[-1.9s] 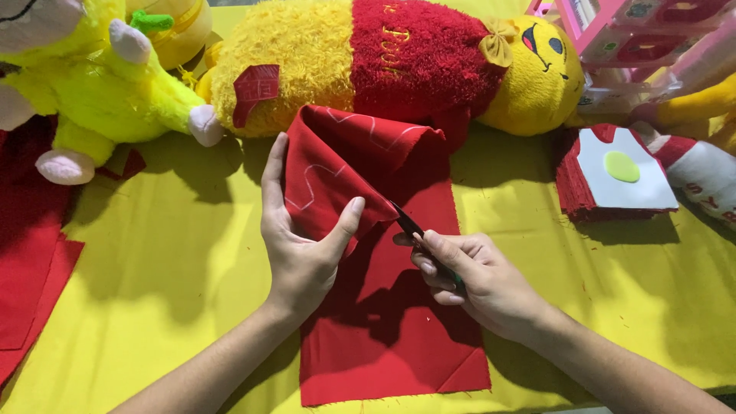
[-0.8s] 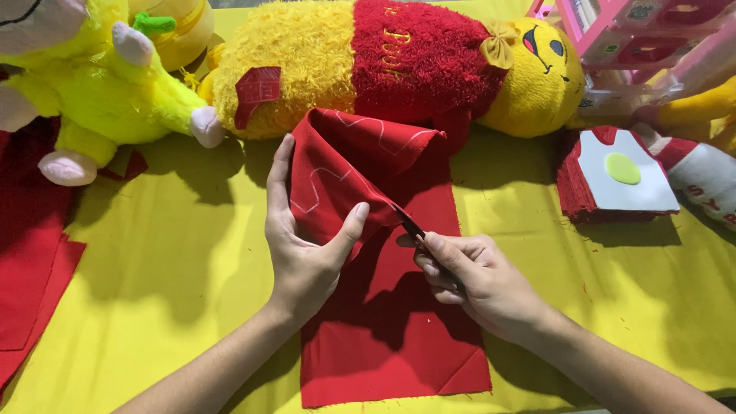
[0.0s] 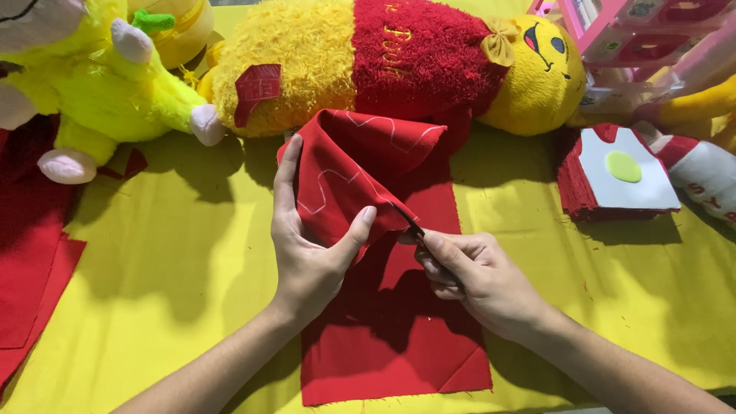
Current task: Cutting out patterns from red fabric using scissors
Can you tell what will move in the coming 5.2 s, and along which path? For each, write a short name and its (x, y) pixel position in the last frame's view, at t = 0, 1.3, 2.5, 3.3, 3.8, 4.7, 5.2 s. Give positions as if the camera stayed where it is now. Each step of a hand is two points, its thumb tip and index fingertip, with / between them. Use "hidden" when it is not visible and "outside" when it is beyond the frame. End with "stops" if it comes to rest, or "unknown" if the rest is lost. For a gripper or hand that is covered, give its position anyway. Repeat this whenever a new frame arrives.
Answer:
red fabric with white traced outlines: (357, 173) (398, 150) (391, 163) stops
small black and green scissors: (425, 241) (477, 181) (432, 216) stops
left hand: (368, 215)/(299, 141) (394, 178)/(351, 128) (391, 200)/(335, 118) (391, 201)/(331, 116) (392, 202)/(331, 117) (395, 206)/(333, 120) (397, 208)/(337, 121)
right hand: (431, 240)/(402, 251) (446, 183)/(457, 210) (438, 212)/(442, 254) (435, 215)/(439, 251) stops

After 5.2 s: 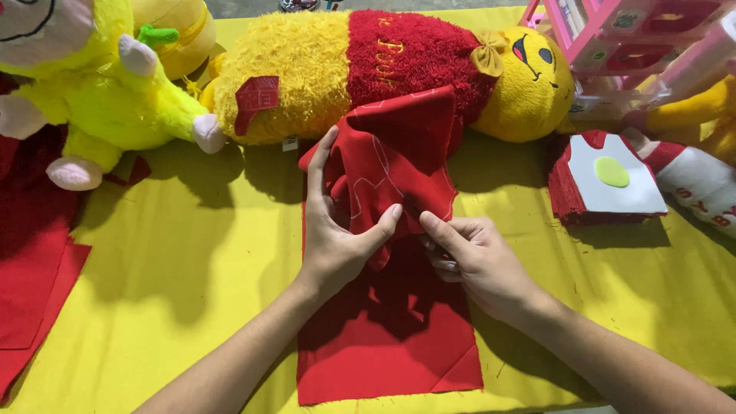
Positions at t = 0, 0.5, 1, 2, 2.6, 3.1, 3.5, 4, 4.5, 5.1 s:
left hand: (394, 213)/(338, 132) (394, 214)/(336, 132) (393, 214)/(337, 132) (400, 218)/(343, 136) (402, 221)/(343, 135) (403, 220)/(342, 136) (406, 222)/(344, 138) stops

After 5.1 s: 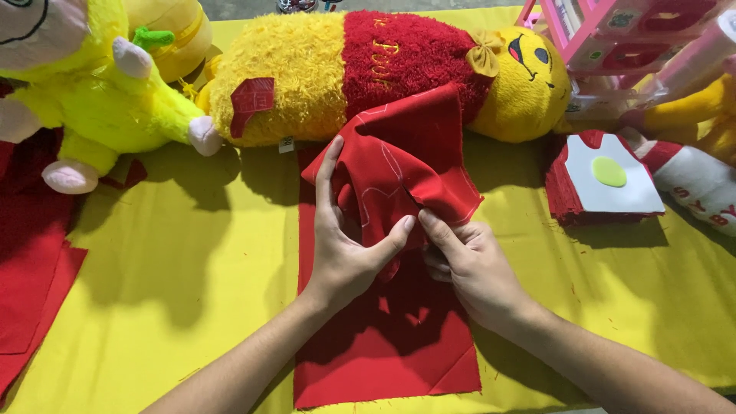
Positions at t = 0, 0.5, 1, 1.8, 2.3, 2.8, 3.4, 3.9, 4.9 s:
red fabric with white traced outlines: (397, 169) (398, 171) (399, 172) (391, 178) (397, 197) (410, 200) (425, 203) (399, 226) (417, 215)
small black and green scissors: (420, 212) (421, 207) (422, 208) (452, 207) (495, 192) (502, 177) (522, 180) (487, 186) (495, 181)
left hand: (406, 225)/(342, 140) (407, 229)/(347, 145) (409, 230)/(348, 145) (389, 205)/(335, 137) (394, 294)/(365, 240) (438, 232)/(419, 122) (376, 173)/(358, 193) (385, 240)/(373, 167) (403, 236)/(412, 196)
right hand: (427, 223)/(426, 250) (430, 220)/(419, 234) (427, 221)/(416, 229) (440, 213)/(430, 225) (445, 205)/(454, 201) (468, 212)/(473, 190) (493, 183)/(507, 174) (459, 192)/(472, 191) (466, 180)/(482, 191)

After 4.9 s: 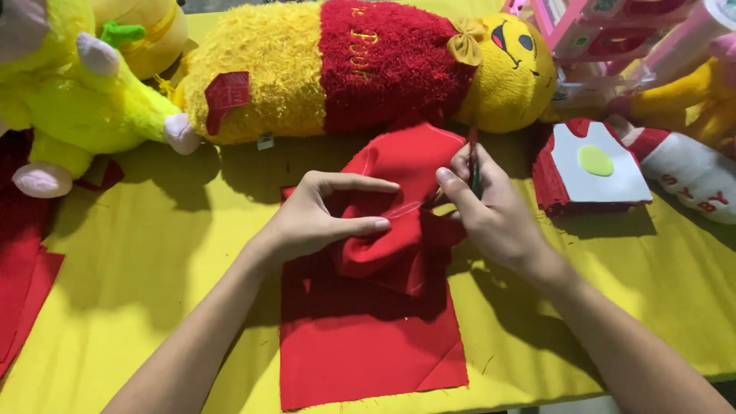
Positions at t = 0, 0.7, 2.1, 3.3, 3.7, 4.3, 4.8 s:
red fabric with white traced outlines: (397, 207) (376, 216) (377, 209) (376, 210) (376, 211) (377, 214) (372, 218)
small black and green scissors: (474, 170) (436, 215) (425, 210) (423, 209) (422, 209) (422, 212) (425, 219)
left hand: (382, 229)/(391, 188) (361, 236)/(376, 188) (371, 241)/(376, 178) (371, 240)/(377, 174) (369, 240)/(379, 176) (368, 245)/(377, 181) (356, 245)/(366, 179)
right hand: (444, 170)/(461, 181) (446, 209)/(426, 225) (436, 209)/(429, 238) (432, 210)/(407, 208) (432, 211)/(407, 211) (432, 219)/(412, 234) (440, 221)/(410, 223)

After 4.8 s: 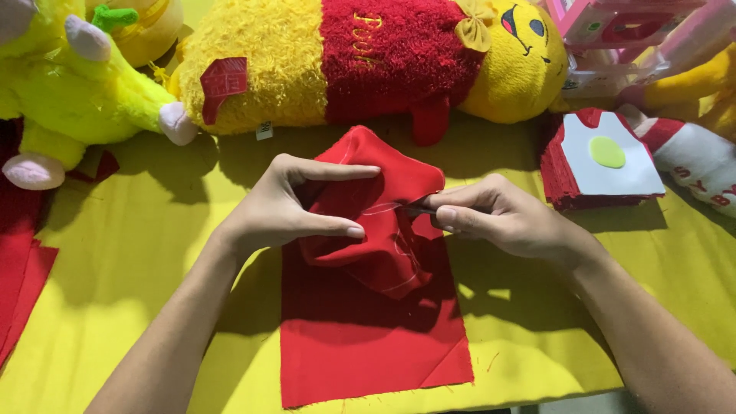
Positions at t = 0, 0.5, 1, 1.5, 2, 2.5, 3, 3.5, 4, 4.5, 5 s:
red fabric with white traced outlines: (376, 209) (371, 209) (382, 217) (382, 217) (383, 217) (383, 220) (383, 217) (383, 218) (384, 219) stops
small black and green scissors: (430, 210) (431, 211) (428, 214) (426, 214) (425, 216) (424, 219) (428, 218) (427, 220) (427, 220) (424, 223) (421, 229)
left hand: (359, 238)/(369, 169) (351, 234)/(362, 166) (364, 244)/(380, 180) (366, 242)/(382, 178) (370, 241)/(386, 179) (372, 244)/(390, 183) (370, 245)/(388, 184) (371, 246)/(389, 184) (368, 248)/(388, 187) (371, 250)/(392, 188) (374, 255)/(397, 195)
right hand: (447, 212)/(415, 214) (448, 210)/(416, 206) (438, 213)/(461, 244) (436, 212)/(463, 244) (434, 215)/(460, 246) (431, 219)/(455, 253) (438, 217)/(467, 248) (433, 220)/(467, 249) (434, 222)/(467, 250) (431, 228)/(463, 257) (435, 236)/(454, 264)

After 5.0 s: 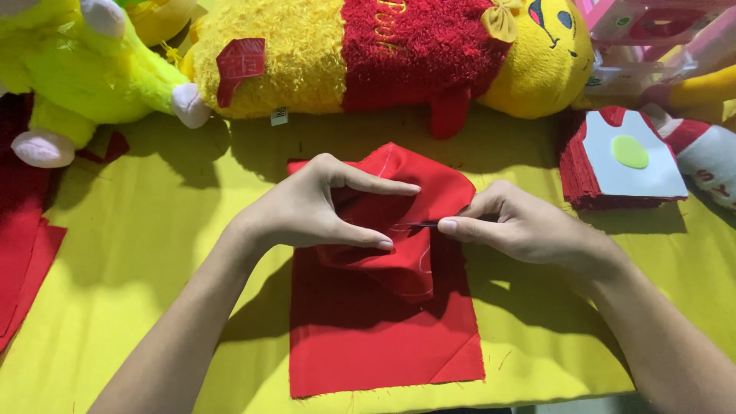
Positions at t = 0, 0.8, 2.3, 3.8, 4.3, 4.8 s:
red fabric with white traced outlines: (400, 219) (401, 220) (402, 225) (396, 152) (398, 145) (412, 172)
small black and green scissors: (436, 224) (433, 227) (430, 233) (462, 165) (473, 183) (479, 157)
left hand: (389, 249)/(415, 188) (391, 253)/(419, 191) (394, 260)/(427, 201) (395, 189)/(390, 116) (398, 179)/(381, 109) (393, 188)/(364, 87)
right hand: (449, 233)/(468, 262) (449, 236)/(454, 263) (448, 243)/(441, 262) (478, 167)/(444, 172) (443, 195)/(443, 194) (463, 174)/(451, 169)

